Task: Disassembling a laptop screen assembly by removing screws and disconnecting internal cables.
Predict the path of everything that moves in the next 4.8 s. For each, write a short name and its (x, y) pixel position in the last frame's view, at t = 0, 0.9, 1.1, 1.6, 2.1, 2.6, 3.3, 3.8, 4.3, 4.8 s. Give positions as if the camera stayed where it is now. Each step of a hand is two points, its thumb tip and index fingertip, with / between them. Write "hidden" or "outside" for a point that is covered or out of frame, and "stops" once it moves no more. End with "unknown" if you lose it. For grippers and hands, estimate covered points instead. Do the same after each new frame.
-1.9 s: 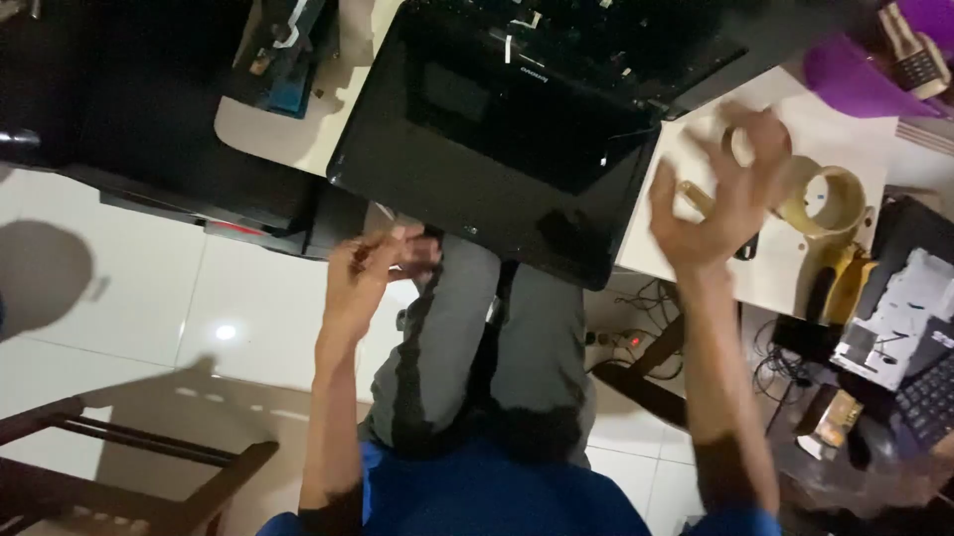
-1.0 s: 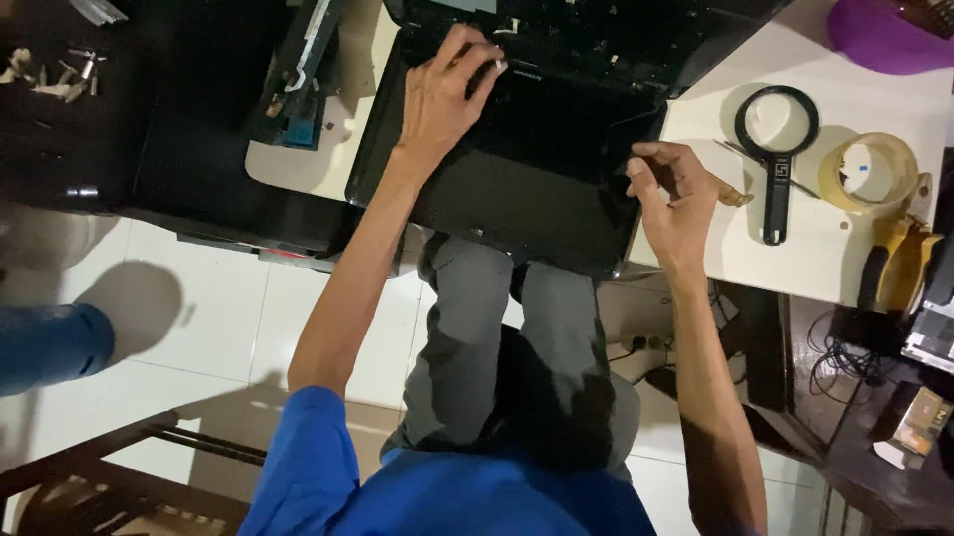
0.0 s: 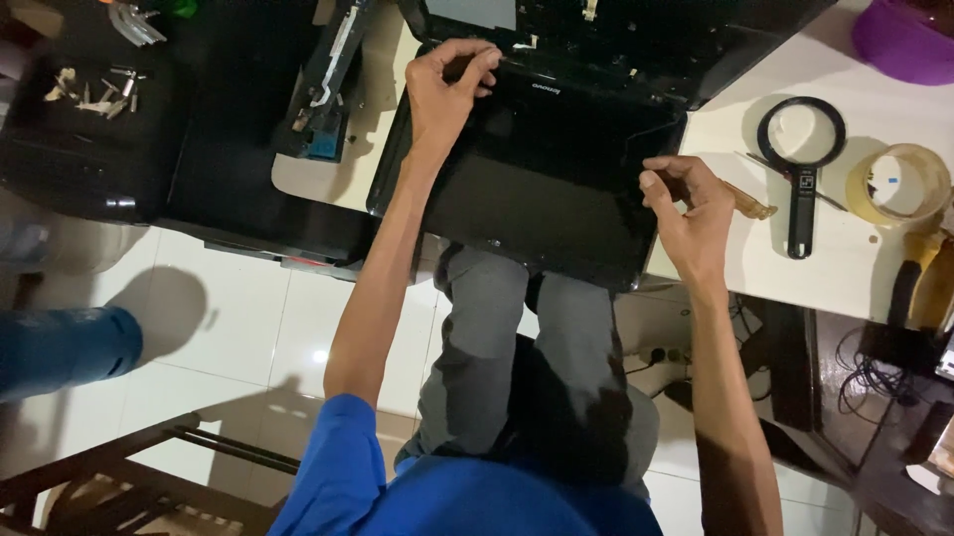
left hand: (492, 56)/(497, 51) (495, 60)/(500, 57) (501, 64)/(503, 57) (496, 69)/(497, 64) (482, 53)/(486, 51) (585, 52)/(572, 33) (594, 32)/(589, 20) (583, 39)/(586, 28) (560, 42)/(565, 14) (574, 49)/(573, 11)

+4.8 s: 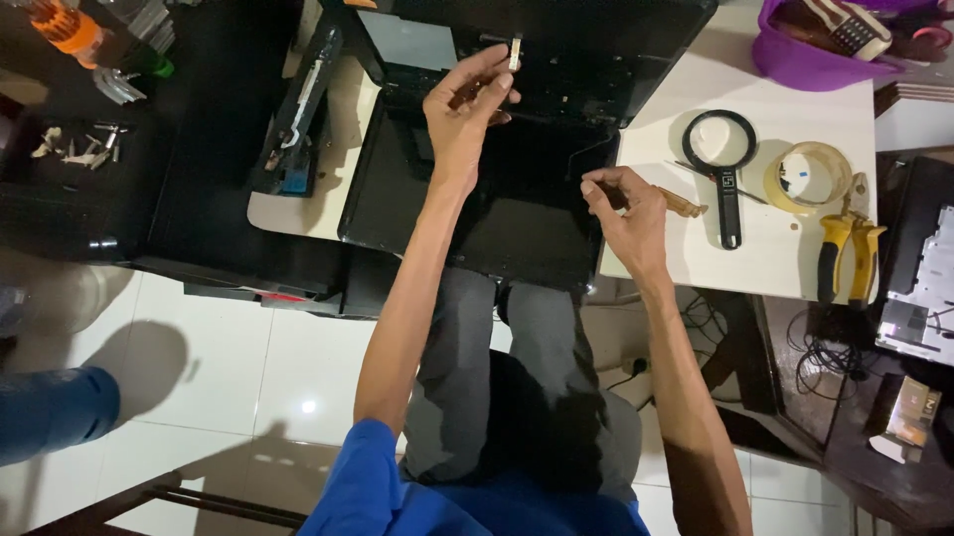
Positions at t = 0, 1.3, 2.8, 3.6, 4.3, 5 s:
left hand: (507, 82)/(503, 52) (513, 70)/(513, 55) (510, 77)/(517, 62) (514, 67)/(523, 60) (506, 70)/(524, 57) (506, 80)/(514, 65)

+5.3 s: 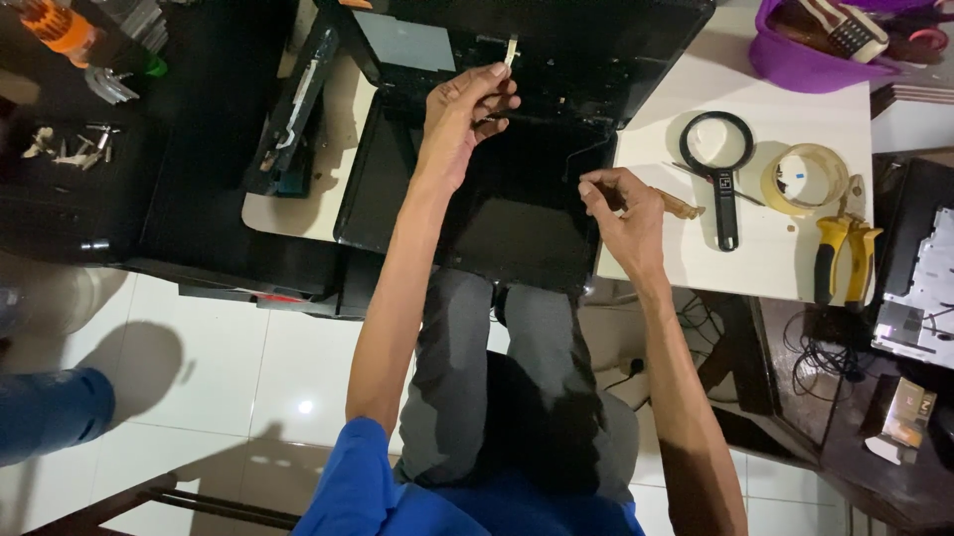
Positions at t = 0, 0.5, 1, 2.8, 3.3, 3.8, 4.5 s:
black laptop: (496, 128) (496, 128) (496, 128) (496, 128) (496, 128) (496, 128) (465, 119)
small orange and black screwdriver: (735, 194) (735, 194) (735, 194) (735, 194) (735, 203) (740, 208) (761, 225)
left hand: (502, 76)/(512, 77) (551, 167)/(554, 168) (560, 175)/(554, 175) unknown
right hand: (586, 184)/(583, 181) (613, 169)/(592, 168) (597, 172)/(586, 171) (759, 179)/(743, 176) (750, 207)/(737, 190) (739, 211)/(731, 216) (756, 222)/(756, 229)

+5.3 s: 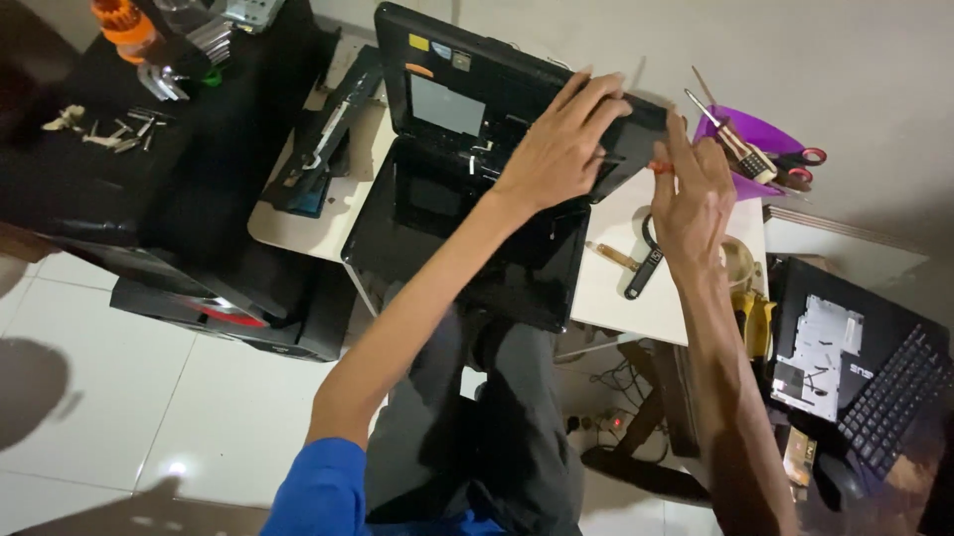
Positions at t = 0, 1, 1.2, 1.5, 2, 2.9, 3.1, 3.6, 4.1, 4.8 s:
black laptop: (492, 171) (504, 175) (502, 173) (499, 177) (505, 179) (480, 229) (477, 228) (475, 230) (487, 214) (487, 214)
small orange and black screwdriver: (663, 167) (668, 180) (694, 117) (669, 56) (697, 95) (633, 264) (624, 275) (591, 282) (529, 276) (529, 275)
left hand: (598, 138)/(625, 106) (478, 80)/(484, 47) (478, 78)/(484, 47) (466, 79)/(481, 43) (469, 97)/(484, 46) (416, 226)/(423, 208) (377, 217)/(338, 190) (448, 231)/(448, 216) (458, 220)/(471, 224) (451, 224)/(452, 228)
right hand: (666, 146)/(673, 113) (653, 147)/(666, 133) (678, 116)/(676, 111) (656, 68)/(636, 79) (661, 92)/(676, 87) (610, 257)/(620, 268) (602, 271)/(609, 276) (584, 282)/(570, 261) (528, 282)/(528, 270) (524, 270)/(528, 261)

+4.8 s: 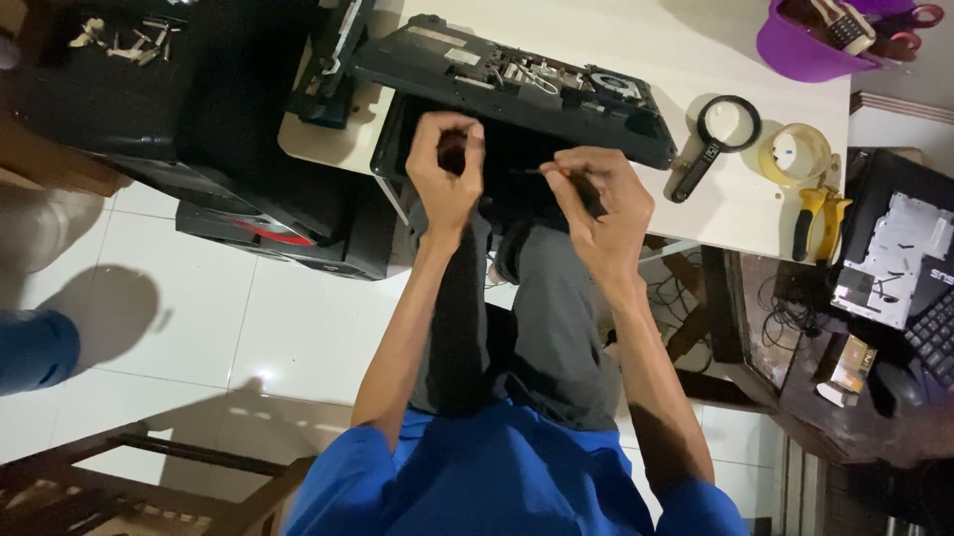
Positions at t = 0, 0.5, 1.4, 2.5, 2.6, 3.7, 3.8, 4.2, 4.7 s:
small orange and black screwdriver: (559, 171) (552, 174) (526, 168) (562, 137) (561, 126) (555, 108) (557, 116) (591, 172) (615, 145)
left hand: (475, 121)/(477, 125) (475, 110)/(462, 99) (475, 103)/(473, 110) (495, 105)/(473, 106) (496, 103)/(472, 104) (503, 111)/(488, 113) (499, 105)/(487, 111) (496, 111)/(489, 111) (507, 109)/(502, 117)
right hand: (553, 166)/(558, 155) (540, 174)/(550, 176) (512, 179)/(522, 186) (534, 127)/(540, 123) (541, 115)/(540, 116) (526, 109)/(533, 109) (526, 115)/(531, 116) (577, 173)/(582, 164) (591, 134)/(592, 134)

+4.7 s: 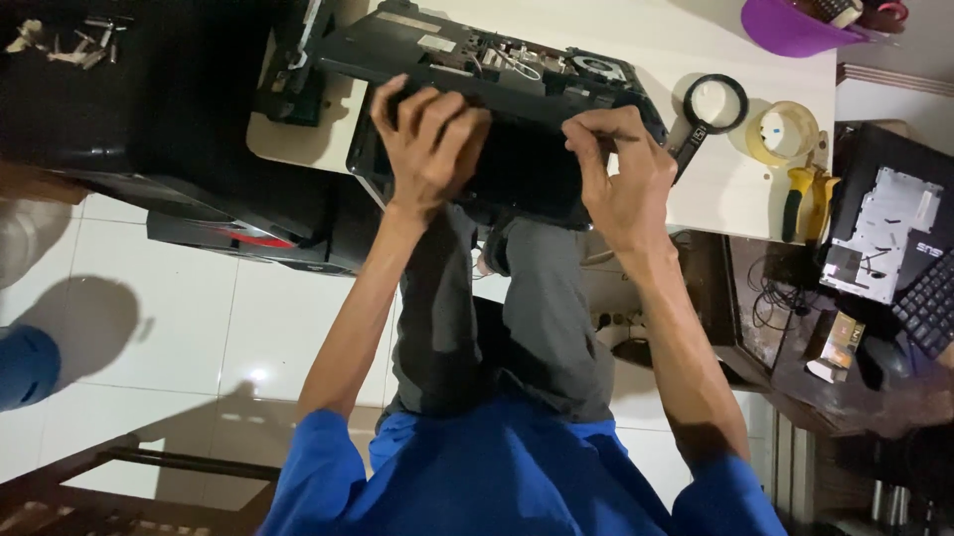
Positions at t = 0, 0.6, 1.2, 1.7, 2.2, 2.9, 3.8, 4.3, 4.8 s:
small orange and black screwdriver: (601, 137) (602, 124) (677, 171) (668, 150) (646, 182) (651, 224) (659, 212) (642, 227) (613, 252)
left hand: (486, 102)/(481, 110) (502, 119)/(517, 114) (537, 119)/(519, 120) (523, 119)/(518, 130) (504, 150)/(509, 152) (509, 149)/(515, 155) (499, 144)/(481, 108) (489, 157)/(449, 123) (479, 181)/(442, 162)
right hand: (576, 126)/(576, 126) (571, 116)/(574, 118) (680, 153)/(654, 144) (623, 145)/(635, 130) (592, 178)/(616, 162) (610, 178)/(608, 179) (608, 167)/(614, 172) (602, 184)/(606, 197) (585, 208)/(583, 217)

